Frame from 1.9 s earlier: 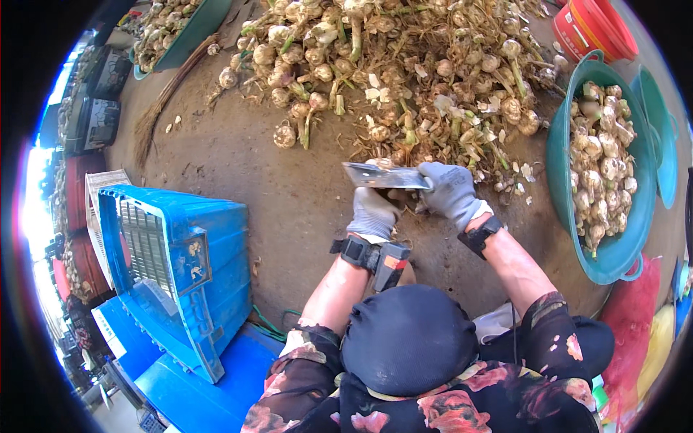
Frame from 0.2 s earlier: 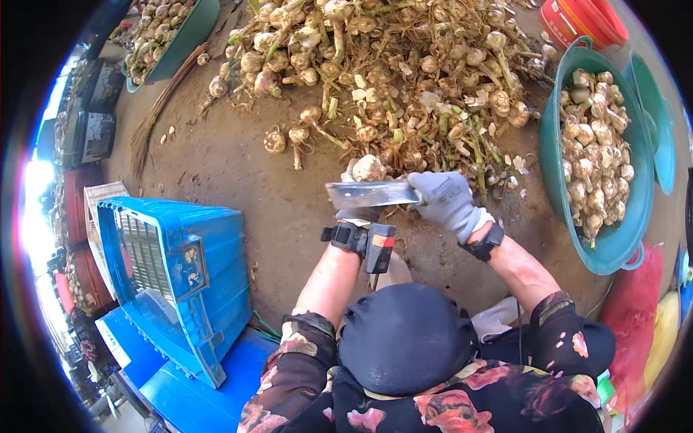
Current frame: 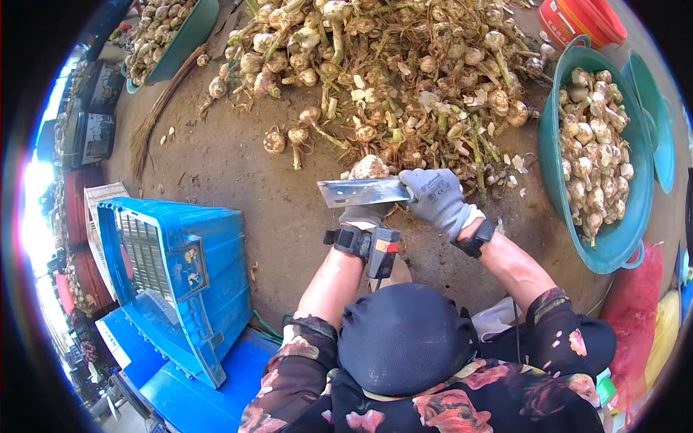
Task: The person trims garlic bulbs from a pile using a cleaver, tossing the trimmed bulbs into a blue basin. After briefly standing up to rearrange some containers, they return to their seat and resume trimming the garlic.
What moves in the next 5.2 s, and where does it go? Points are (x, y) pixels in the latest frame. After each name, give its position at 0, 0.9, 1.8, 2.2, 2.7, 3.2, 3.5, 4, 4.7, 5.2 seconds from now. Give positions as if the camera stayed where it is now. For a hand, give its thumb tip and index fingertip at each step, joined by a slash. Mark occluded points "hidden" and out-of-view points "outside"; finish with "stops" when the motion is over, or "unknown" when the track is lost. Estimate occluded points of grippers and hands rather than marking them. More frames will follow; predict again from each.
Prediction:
steel cleaver: (368, 192) (467, 146) (415, 170) (392, 176) (478, 149) (428, 138) (414, 160) (471, 156) (448, 135) (495, 164)
garlic bulb: (369, 169) (579, 198) stops
garlic bulb: (310, 115) hidden (378, 166) (388, 166) (614, 150) hidden hidden hidden hidden hidden
garlic bulb: (298, 135) (298, 135) (298, 135) (298, 135) (298, 135) (379, 133) (394, 152) (404, 160) hidden hidden
left hand: (382, 170)/(387, 167) (329, 122)/(334, 97) (370, 162)/(379, 159) (377, 162)/(388, 162) (443, 144)/(436, 119) (376, 154)/(373, 145) (399, 168)/(394, 155) (418, 170)/(416, 163) (430, 149)/(438, 148) (458, 151)/(463, 129)
right hand: (408, 193)/(407, 183) (471, 179)/(474, 175) (444, 183)/(446, 178) (422, 184)/(426, 177) (477, 180)/(482, 173) (447, 176)/(445, 170) (443, 181)/(442, 172) (476, 176)/(476, 171) (476, 170)/(475, 161) (489, 200)/(491, 199)

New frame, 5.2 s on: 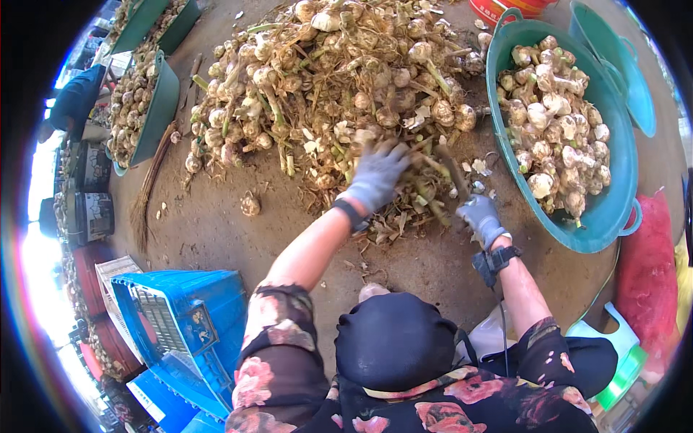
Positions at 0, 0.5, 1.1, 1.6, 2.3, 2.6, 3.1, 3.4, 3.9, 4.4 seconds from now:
steel cleaver: (454, 173) (428, 190) (416, 170) (410, 185) (421, 170) (451, 183) (393, 190) (363, 203) (390, 208) (453, 139)
garlic bulb: hidden hidden (353, 166) (347, 192) (362, 197) (554, 176) hidden hidden hidden hidden
garlic bulb: hidden hidden hidden hidden (348, 174) (348, 174) (356, 184) (362, 191) (377, 206) (421, 188)
left hand: (406, 176)/(405, 154) (334, 149)/(321, 136) (366, 169)/(363, 161) (328, 178)/(345, 176) (351, 184)/(366, 183) (431, 167)/(432, 136) (368, 197)/(360, 177) (366, 213)/(368, 202) (389, 211)/(388, 204) (414, 191)/(399, 163)
right hand: (457, 211)/(460, 209) (443, 228)/(447, 221) (438, 205)/(443, 196) (438, 207)/(441, 203) (442, 194)/(442, 188) (449, 207)/(455, 196) (419, 209)/(422, 199) (399, 211)/(400, 200) (419, 209)/(419, 206) (436, 169)/(422, 167)

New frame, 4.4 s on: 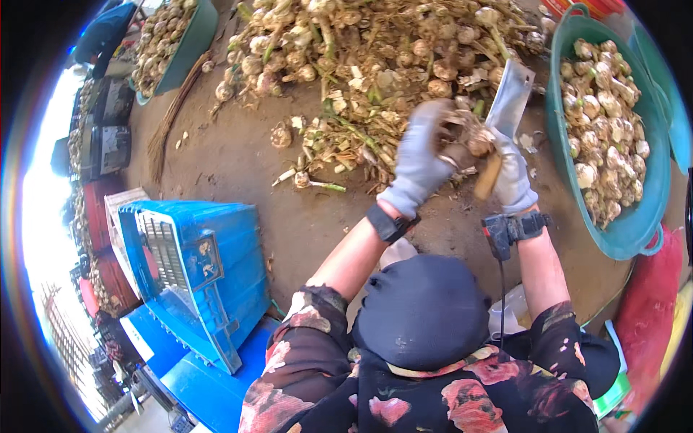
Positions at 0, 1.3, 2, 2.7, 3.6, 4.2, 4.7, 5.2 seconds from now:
steel cleaver: (508, 105) (502, 148) (446, 163) (492, 143) (510, 146) (452, 125) (415, 159) (439, 157)
garlic bulb: (439, 88) (437, 112) (428, 143) (425, 147) hidden hidden hidden hidden
garlic bulb: hidden hidden hidden hidden hidden (451, 157) (400, 138) (436, 148)
left hand: (460, 148)/(451, 115) (427, 101)/(445, 106) (411, 127)/(424, 131) (420, 127)/(433, 130) (451, 93)/(433, 69) (452, 138)/(453, 135) (429, 148)/(432, 143) (420, 144)/(432, 143)
right hand: (486, 131)/(471, 127) (498, 187)/(502, 179) (478, 179)/(479, 170) (505, 168)/(506, 164) (504, 177)/(507, 174) (483, 153)/(482, 146) (473, 172)/(476, 164) (473, 168)/(473, 162)

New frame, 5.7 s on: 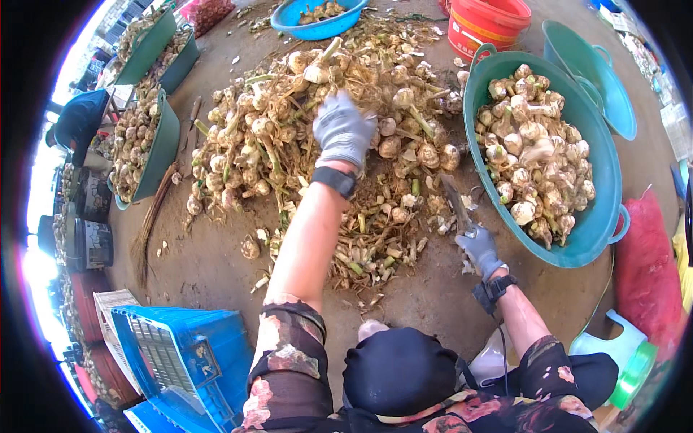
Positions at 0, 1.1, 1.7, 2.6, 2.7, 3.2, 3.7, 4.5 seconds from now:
steel cleaver: (455, 201) (422, 186) (379, 234) (421, 175) (405, 190) (447, 204) (395, 198) (381, 240)
garlic bulb: hidden (404, 223) (380, 223) (410, 222) (404, 233) (541, 173) hidden hidden
left hand: (380, 112)/(355, 100) (407, 246)/(398, 234) (389, 248)/(387, 232) (392, 220)/(396, 213) (397, 222)/(408, 216) (423, 160)/(409, 127) (391, 215)/(390, 207) (403, 239)/(398, 232)
right hand: (458, 237)/(463, 233) (435, 228)/(436, 225) (418, 245)/(416, 234) (424, 217)/(423, 210) (420, 224)/(421, 219) (455, 244)/(459, 240) (426, 223)/(429, 215) (416, 243)/(415, 235)

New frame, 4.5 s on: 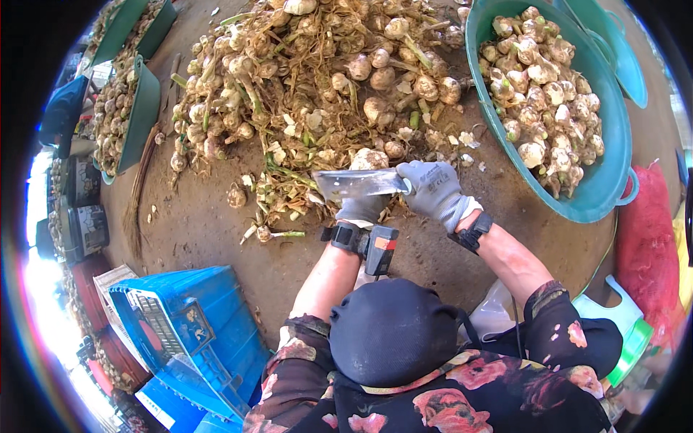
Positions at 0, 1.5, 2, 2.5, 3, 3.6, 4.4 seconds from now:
steel cleaver: (363, 183) (384, 156) (369, 164) (369, 170) (427, 113) (425, 147) (410, 125)
large garlic bulb: (369, 162) (354, 149) (369, 169) (354, 168) (407, 155) (360, 177) (577, 113)
garlic bulb: (382, 79) (382, 79) (382, 79) (382, 79) (382, 79) (382, 79) (389, 151)
left hand: (390, 181)/(384, 173) (367, 163)/(359, 150) (385, 182)/(379, 168) (366, 178)/(366, 165) (390, 172)/(384, 140) (361, 154)/(367, 149) (394, 138)/(393, 133)
right hand: (402, 185)/(401, 176) (418, 181)/(416, 171) (413, 175)/(410, 168) (414, 178)/(412, 174) (426, 143)/(408, 149) (445, 166)/(443, 161) (434, 156)/(438, 151)

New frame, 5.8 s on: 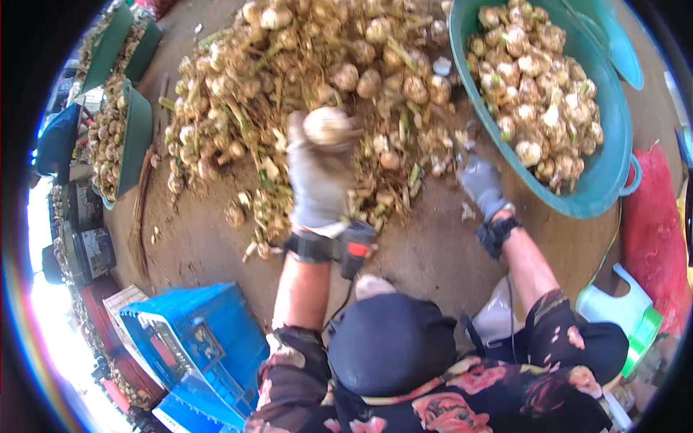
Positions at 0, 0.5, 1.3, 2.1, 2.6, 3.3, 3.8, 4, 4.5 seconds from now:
steel cleaver: (458, 149) (425, 182) (397, 155) (392, 158) (429, 124) (432, 151) (399, 127) (470, 121) (603, 89)
garlic bulb: (345, 77) (355, 103) (373, 154) (369, 171) (409, 163) (417, 123) hidden hidden hidden
left hand: (297, 117)/(328, 107) (346, 78)/(347, 63) (387, 176)/(379, 159) (391, 184)/(383, 167) (390, 188)/(388, 157) (378, 135)/(387, 116) (452, 217)/(455, 187) (476, 207)/(481, 181) (459, 196)/(464, 178)
right hand: (463, 170)/(463, 163) (431, 208)/(434, 203) (424, 182)/(423, 173) (431, 173)/(430, 167) (420, 155)/(410, 157) (449, 180)/(447, 177) (432, 173)/(431, 169) (503, 197)/(498, 189) (607, 144)/(592, 141)

